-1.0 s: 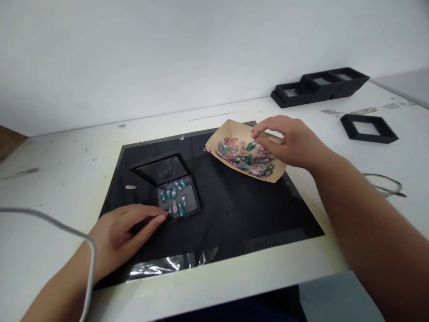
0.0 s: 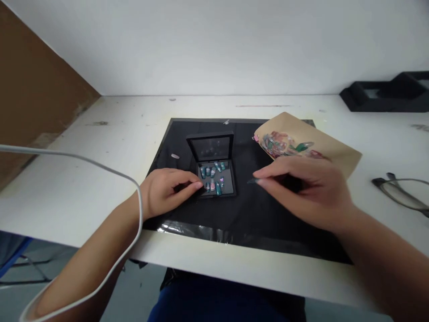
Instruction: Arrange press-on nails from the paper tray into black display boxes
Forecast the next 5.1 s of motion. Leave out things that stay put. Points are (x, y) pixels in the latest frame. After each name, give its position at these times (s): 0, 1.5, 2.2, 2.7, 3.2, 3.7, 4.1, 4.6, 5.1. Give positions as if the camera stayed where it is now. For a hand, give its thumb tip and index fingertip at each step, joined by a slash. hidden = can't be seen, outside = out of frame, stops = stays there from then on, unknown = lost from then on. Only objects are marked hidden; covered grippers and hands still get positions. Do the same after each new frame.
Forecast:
black hinged display box with nails: (216, 170) (216, 170) (216, 170) (216, 170) (216, 170) (217, 174) (213, 188) (216, 191) (217, 194)
dark green press-on nail: (253, 182) (225, 188) hidden hidden hidden hidden hidden hidden hidden
left hand: (200, 185)/(201, 185) (215, 215)/(222, 194) (202, 188)/(214, 176) (193, 165)/(192, 146) (197, 160)/(182, 127) (202, 162)/(198, 157) (206, 208)/(218, 188) (213, 239)/(225, 201) (217, 222)/(229, 197)
right hand: (262, 179)/(257, 180) (230, 191)/(226, 189) (232, 187)/(226, 186) (231, 185)/(223, 182) (232, 183)/(223, 179) (237, 180)/(234, 158) (236, 202)/(233, 192) (233, 209)/(240, 213) (234, 215)/(244, 219)

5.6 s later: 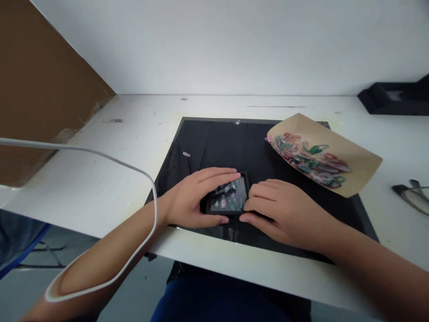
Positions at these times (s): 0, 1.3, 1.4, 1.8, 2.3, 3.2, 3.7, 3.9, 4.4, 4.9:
black hinged display box with nails: (226, 194) (228, 190) (228, 191) (227, 190) (227, 190) (227, 181) (226, 181) (226, 180) (226, 183) (227, 183)
left hand: (226, 223)/(243, 175) (226, 218)/(234, 178) (226, 219)/(235, 178) (226, 220)/(235, 179) (226, 219)/(234, 179) (223, 190)/(226, 162) (222, 192)/(224, 153) (221, 191)/(225, 153) (219, 185)/(225, 152) (219, 179)/(226, 158)
right hand: (243, 216)/(250, 216) (235, 237)/(239, 217) (235, 237)/(239, 218) (233, 242)/(233, 219) (235, 230)/(239, 219) (236, 195)/(239, 202) (233, 198)/(227, 193) (232, 201)/(228, 194) (232, 208)/(230, 200) (226, 210)/(221, 191)

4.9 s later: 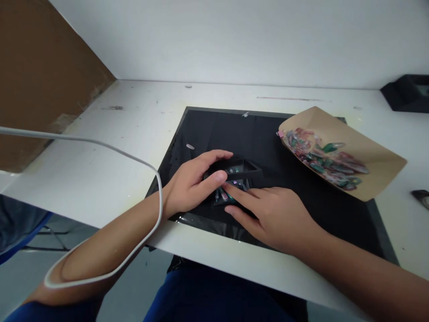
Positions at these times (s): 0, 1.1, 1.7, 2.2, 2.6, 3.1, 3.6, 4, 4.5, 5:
left hand: (225, 175)/(232, 152) (223, 172)/(228, 145) (226, 174)/(229, 147) (223, 173)/(229, 154) (223, 170)/(231, 161) (226, 170)/(232, 161) (226, 169)/(232, 163) (228, 172)/(233, 163) (227, 172)/(232, 161) (224, 168)/(231, 159)
right hand: (231, 207)/(226, 187) (229, 204)/(231, 182) (237, 190)/(240, 184) (253, 193)/(244, 186) (234, 192)/(234, 186) (234, 179)/(238, 184) (233, 177)/(238, 182) (237, 175)/(236, 176) (241, 176)/(235, 178) (245, 173)/(233, 174)

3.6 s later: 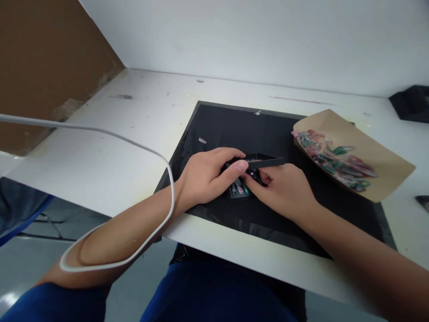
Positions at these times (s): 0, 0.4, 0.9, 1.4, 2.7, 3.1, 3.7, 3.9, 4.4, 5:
right hand: (246, 172)/(249, 177) (250, 170)/(247, 172) (253, 171)/(245, 174) (257, 169)/(245, 169) (246, 175)/(250, 175) (240, 174)/(246, 171) (246, 168)/(246, 166) (250, 168)/(247, 166) (255, 169)/(244, 167) (247, 170)/(236, 166)

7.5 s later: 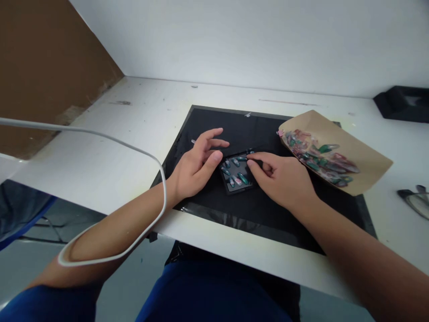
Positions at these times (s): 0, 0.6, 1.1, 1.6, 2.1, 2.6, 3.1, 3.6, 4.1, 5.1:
black hinged display box with nails: (237, 170) (244, 169) (247, 168) (245, 168) (238, 169) (235, 168) (242, 170) stops
left hand: (221, 155)/(223, 130) (231, 169)/(233, 138) (228, 176)/(231, 142) (227, 166)/(227, 145) (226, 158)/(226, 145) (223, 157)/(226, 139) (230, 166)/(227, 138) (232, 178)/(229, 140) (226, 169)/(230, 147) (225, 166)/(231, 156)
right hand: (251, 162)/(247, 159) (248, 159)/(250, 164) (259, 152)/(260, 165) (264, 148)/(258, 161) (262, 151)/(252, 153) (258, 157)/(247, 154) (250, 158)/(248, 156) (249, 158)/(249, 160) (250, 157)/(252, 161) (256, 165)/(253, 158)

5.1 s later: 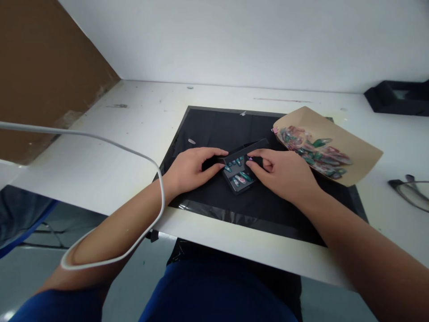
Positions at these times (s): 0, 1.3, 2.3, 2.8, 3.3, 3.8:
teal press-on nail with purple gem: (250, 159) (248, 172) stops
right hand: (252, 161)/(249, 156) (256, 170)/(253, 168) (260, 174)/(257, 172) (261, 178)/(257, 169) (262, 176)/(259, 171) (256, 171)/(250, 164)

